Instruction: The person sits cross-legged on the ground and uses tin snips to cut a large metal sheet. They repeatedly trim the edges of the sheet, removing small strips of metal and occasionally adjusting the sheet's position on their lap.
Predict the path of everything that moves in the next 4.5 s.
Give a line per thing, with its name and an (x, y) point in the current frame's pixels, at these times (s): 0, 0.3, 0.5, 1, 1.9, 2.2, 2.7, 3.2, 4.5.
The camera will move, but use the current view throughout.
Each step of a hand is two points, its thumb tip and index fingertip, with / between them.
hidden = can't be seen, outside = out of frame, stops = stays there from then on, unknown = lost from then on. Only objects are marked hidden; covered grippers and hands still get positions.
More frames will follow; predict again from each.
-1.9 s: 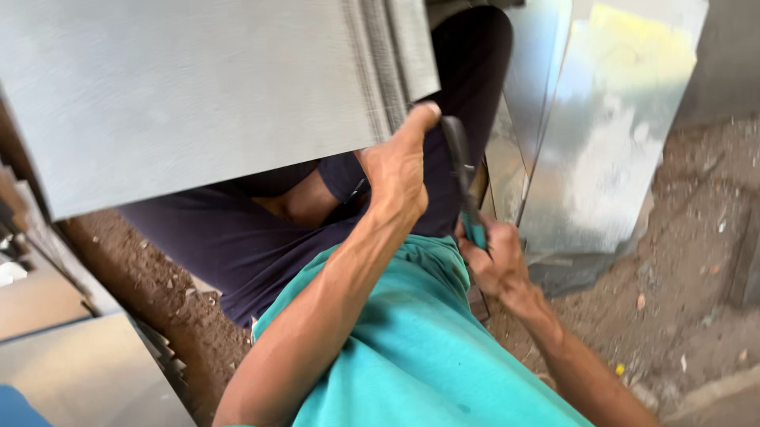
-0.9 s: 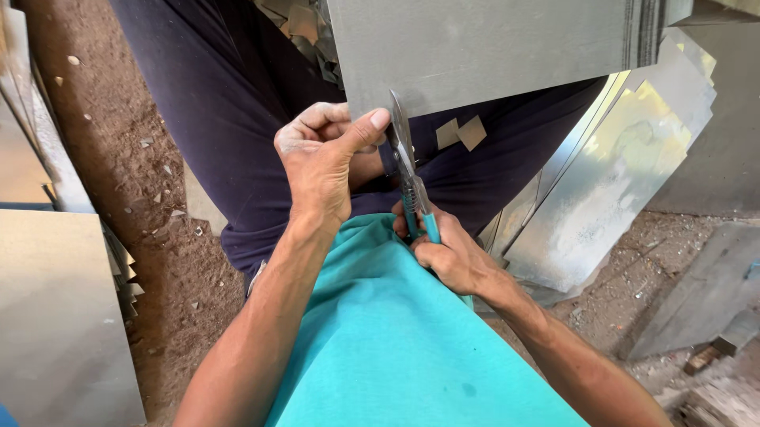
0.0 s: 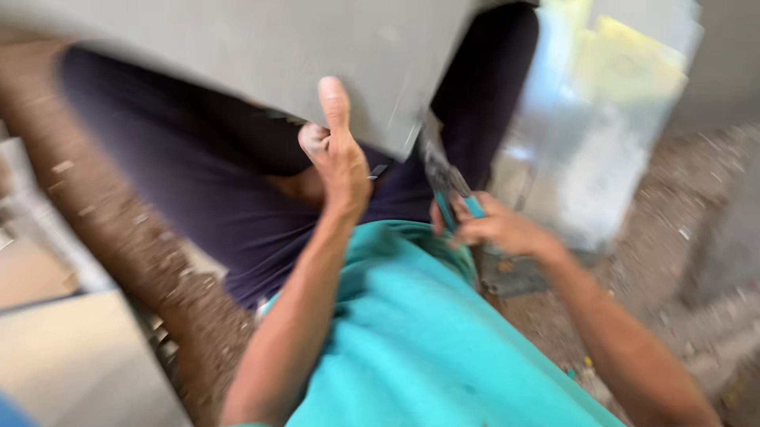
tin snips with teal handles: (442, 173) (454, 152) (442, 141) (447, 137) (410, 180) (368, 202) (345, 195) (346, 188) (439, 154)
grey metal sheet with dark stripes: (285, 47) (256, 75) (258, 69) (256, 61) (334, 39) (366, 52) (346, 67) (356, 71) (261, 76)
left hand: (341, 83)/(344, 107) (416, 80)/(416, 85) (419, 79)/(417, 82) (414, 60)/(406, 64) (164, 153)/(194, 149) (252, 167)/(256, 157) (257, 174)/(259, 166) (200, 104)/(221, 143) (397, 78)/(383, 90)
right hand: (453, 237)/(437, 223) (446, 216)/(430, 186) (435, 208)/(420, 177) (456, 186)/(452, 186) (426, 239)/(415, 236) (400, 269)/(374, 246) (381, 263)/(358, 238) (386, 249)/(387, 247) (462, 204)/(458, 201)

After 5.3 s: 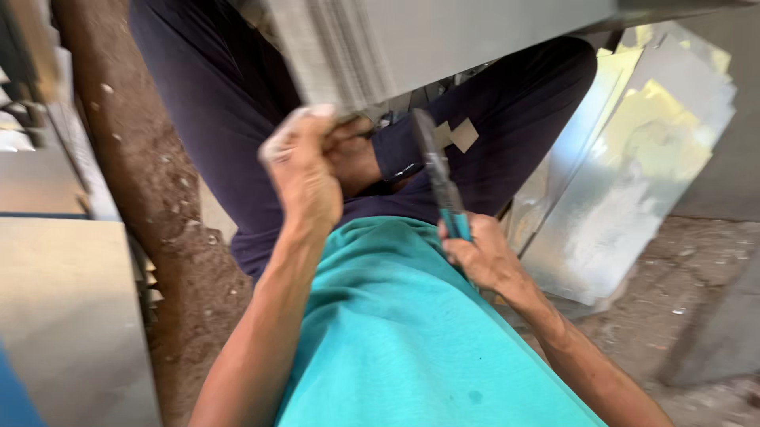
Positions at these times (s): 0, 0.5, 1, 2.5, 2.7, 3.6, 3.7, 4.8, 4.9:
tin snips with teal handles: (441, 180) (394, 156) (400, 165) (444, 158) (459, 172) (453, 161) (448, 166) (379, 139) (378, 140)
grey metal sheet with dark stripes: (433, 36) (428, 31) (425, 39) (268, 12) outside hidden hidden hidden hidden
left hand: (308, 111)/(322, 110) (329, 116)/(332, 112) (314, 75)/(322, 88) (435, 67)/(427, 72) (394, 70)/(388, 64) outside outside (309, 87)/(310, 82) (308, 87)/(310, 83)
right hand: (447, 245)/(437, 236) (414, 237)/(394, 206) (426, 226)/(424, 227) (443, 198)/(442, 196) (452, 223)/(448, 220) (442, 218)/(437, 212) (439, 216)/(435, 212) (397, 216)/(374, 186) (400, 214)/(379, 191)

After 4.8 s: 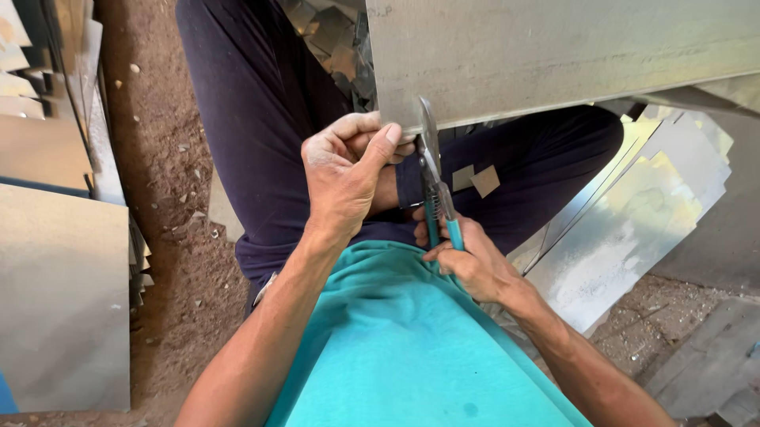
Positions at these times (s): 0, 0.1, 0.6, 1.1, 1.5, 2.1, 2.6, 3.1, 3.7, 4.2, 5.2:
tin snips with teal handles: (433, 180) (432, 180) (435, 177) (499, 199) (504, 188) (502, 235) (447, 208) (437, 192) (443, 189) (495, 187) (500, 206)
plain grey metal sheet: (546, 53) (535, 54) (544, 67) (387, 56) (385, 59) (391, 31) (515, 89) (509, 97) (516, 98) (381, 51) (358, 10)
left hand: (393, 125)/(392, 120) (392, 126)/(393, 121) (384, 10)/(374, 69) (508, 137)/(502, 137) (508, 133)/(501, 129) (375, 62)/(390, 73) (398, 126)/(399, 124) (400, 138)/(401, 135) (409, 46)/(397, 83) (508, 126)/(496, 118) (533, 117)/(500, 102)
right hand: (439, 258)/(416, 223) (442, 256)/(421, 228) (460, 251)/(448, 242) (480, 265)/(468, 229) (488, 248)/(475, 230) (486, 280)/(482, 277) (450, 277)/(429, 250) (442, 266)/(424, 236) (461, 262)/(448, 252) (466, 253)/(454, 220) (488, 253)/(485, 247)

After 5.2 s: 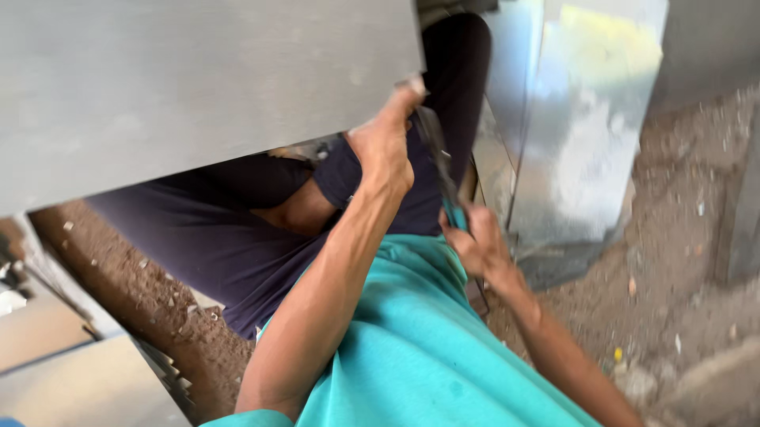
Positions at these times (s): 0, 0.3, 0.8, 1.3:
tin snips with teal handles: (443, 176) (433, 179) (364, 207) (321, 194)
plain grey metal sheet: (208, 83) (216, 87) (342, 53) (324, 70)
left hand: (414, 87)/(388, 84) (222, 146)/(206, 140) (219, 165)/(226, 162) (239, 168)/(244, 163)
right hand: (451, 225)/(449, 220) (444, 230)/(439, 229) (397, 271)/(378, 252) (357, 261)/(335, 239)

